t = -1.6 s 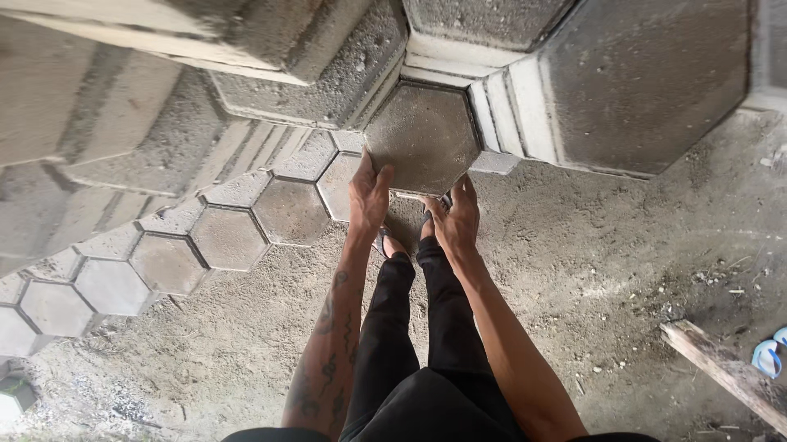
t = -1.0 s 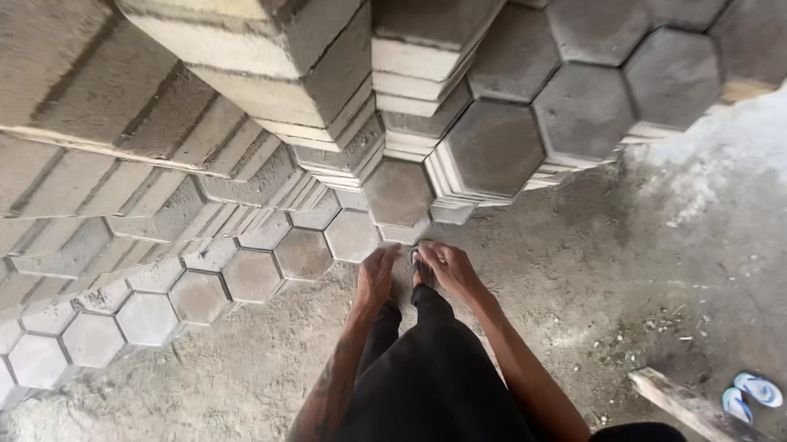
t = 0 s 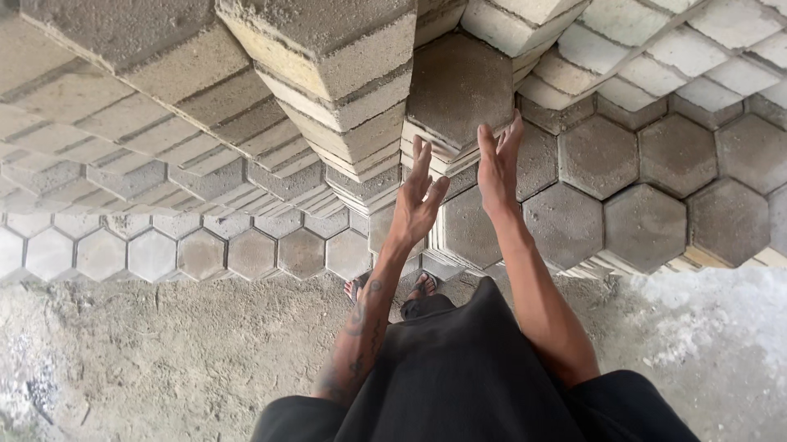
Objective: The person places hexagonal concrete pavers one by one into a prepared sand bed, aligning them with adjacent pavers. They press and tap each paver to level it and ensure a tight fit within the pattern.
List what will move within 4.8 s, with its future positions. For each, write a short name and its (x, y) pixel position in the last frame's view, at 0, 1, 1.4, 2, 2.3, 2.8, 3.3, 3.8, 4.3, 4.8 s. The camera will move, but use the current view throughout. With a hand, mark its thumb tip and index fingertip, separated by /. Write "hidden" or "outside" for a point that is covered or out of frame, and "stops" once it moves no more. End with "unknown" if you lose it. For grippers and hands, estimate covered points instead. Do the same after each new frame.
brown-gray hexagonal concrete paver: (457, 90) (466, 128) (464, 129) (466, 132) (456, 198) (374, 299) (389, 267) (393, 251) (402, 242) (403, 229)
left hand: (452, 176)/(430, 141) (472, 204)/(408, 148) (474, 195)/(407, 136) (476, 198)/(417, 130) (446, 270)/(406, 190) (362, 321)/(355, 288) (368, 297)/(367, 259) (371, 275)/(368, 239) (376, 266)/(367, 236) (376, 255)/(370, 224)
right hand: (485, 122)/(519, 112) (497, 171)/(525, 146) (488, 191)/(519, 97) (482, 195)/(507, 113) (463, 271)/(494, 190) (374, 315)/(400, 290) (377, 308)/(410, 275) (377, 280)/(420, 264) (385, 275)/(424, 269) (389, 264)/(424, 259)

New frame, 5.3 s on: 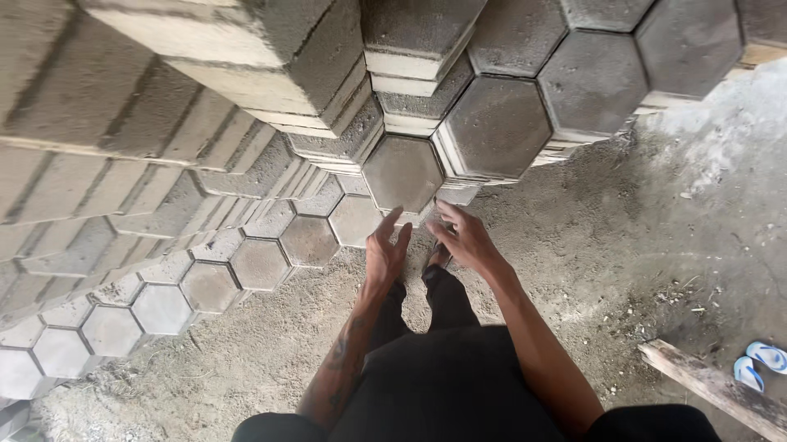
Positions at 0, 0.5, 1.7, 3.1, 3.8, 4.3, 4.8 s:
gray hexagonal concrete paver: (418, 16) (418, 16) (440, 11) (462, 89) (416, 272) (418, 217) (411, 195)
left hand: (412, 225)/(403, 207) (447, 122)/(405, 94) (468, 103)/(401, 73) (483, 168)/(433, 105) (411, 299)/(387, 255) (408, 265)/(393, 225) (396, 236)/(363, 201)
right hand: (427, 224)/(437, 200) (499, 82)/(501, 59) outside (498, 161)/(499, 56) (424, 294)/(442, 248) (421, 269)/(440, 222) (416, 245)/(454, 218)

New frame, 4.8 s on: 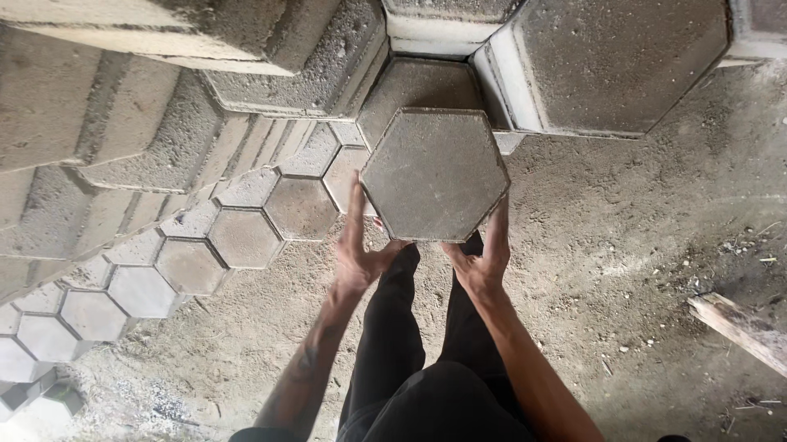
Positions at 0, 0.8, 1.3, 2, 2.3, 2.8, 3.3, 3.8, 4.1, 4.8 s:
gray hexagonal concrete paver: (434, 173) (434, 118) stops
left hand: (411, 233)/(355, 186) (408, 196)/(358, 152) (416, 198)/(357, 152) (412, 214)/(392, 197) (396, 274)/(386, 241) (492, 183)/(475, 171) (601, 16)/(473, 14) outside outside (583, 29)/(442, 15)
right hand: (441, 241)/(501, 202) (440, 202)/(493, 163) (437, 201)/(494, 153) (458, 237)/(478, 200) (487, 297)/(497, 244) (603, 188)/(586, 144) outside outside outside outside

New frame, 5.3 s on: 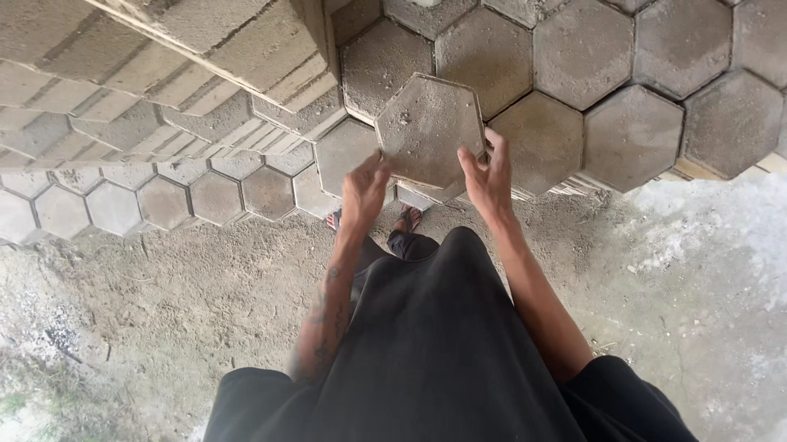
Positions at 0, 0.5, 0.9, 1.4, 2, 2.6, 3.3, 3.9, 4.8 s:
rough speckled hexagonal concrete paver: (429, 130) (429, 132) (429, 135) (431, 133) (349, 215) (344, 187) (354, 162) stops
left hand: (387, 161)/(383, 153) (401, 152)/(374, 112) (410, 174)/(375, 119) (412, 191)/(382, 114) (323, 270)/(312, 214) (316, 224)/(307, 184) (325, 197)/(318, 173) (374, 210)/(349, 173) (562, 166)/(524, 131)
right hand: (460, 148)/(487, 130) (424, 192)/(480, 128) (433, 193)/(478, 117) (430, 190)/(466, 122) (351, 272)/(381, 212) (332, 228)/(373, 209) (345, 209)/(373, 187) (394, 205)/(407, 179) (625, 187)/(633, 170)

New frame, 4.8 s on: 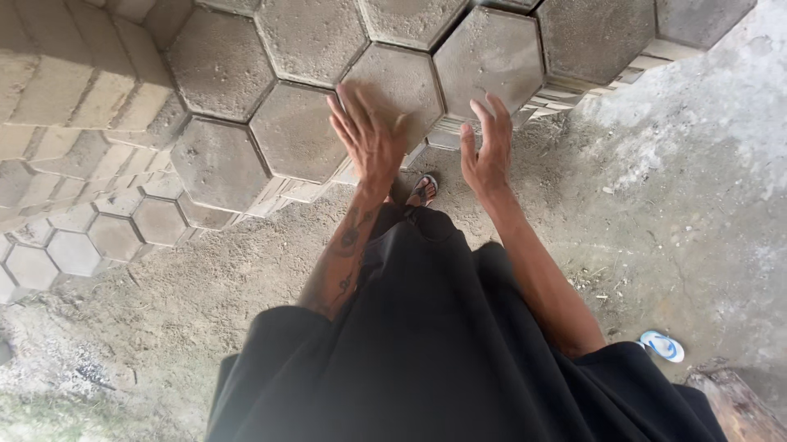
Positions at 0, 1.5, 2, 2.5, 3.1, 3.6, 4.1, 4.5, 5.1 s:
left hand: (414, 115)/(354, 89) (435, 111)/(402, 72) (525, 67)/(492, 31) (653, 65)/(635, 16) (650, 59)/(631, 13) (655, 59)/(634, 12) (647, 63)/(629, 16) outside outside
right hand: (467, 124)/(472, 103) (518, 142)/(519, 123) (643, 59)/(636, 42) (721, 36)/(704, 22) (715, 46)/(722, 14) (666, 56)/(699, 3) outside outside outside

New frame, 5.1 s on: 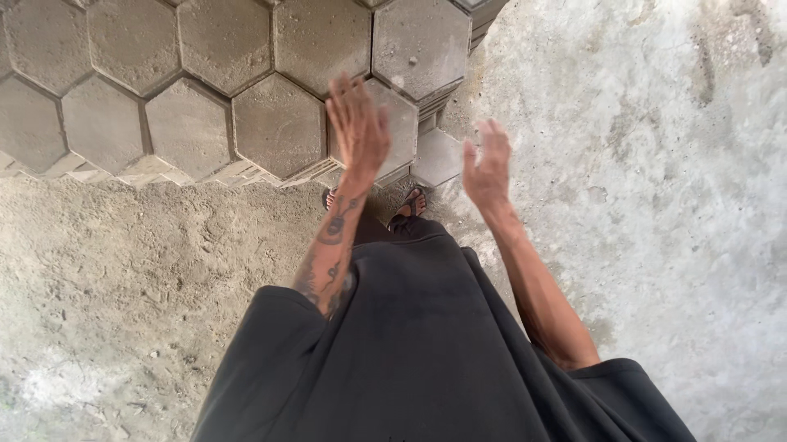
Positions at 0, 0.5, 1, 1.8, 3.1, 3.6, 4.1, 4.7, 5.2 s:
left hand: (383, 104)/(354, 76) (353, 114)/(339, 83) (351, 99)/(338, 66) (384, 40)/(385, 41) (417, 31)/(399, 2) (415, 33)/(400, 2) (416, 32)/(399, 1) outside (482, 23)/outside
right hand: (467, 142)/(477, 119) (440, 60)/(477, 42) (402, 43)/(419, 14) (424, 39)/(420, 13) outside (474, 15)/outside outside outside outside

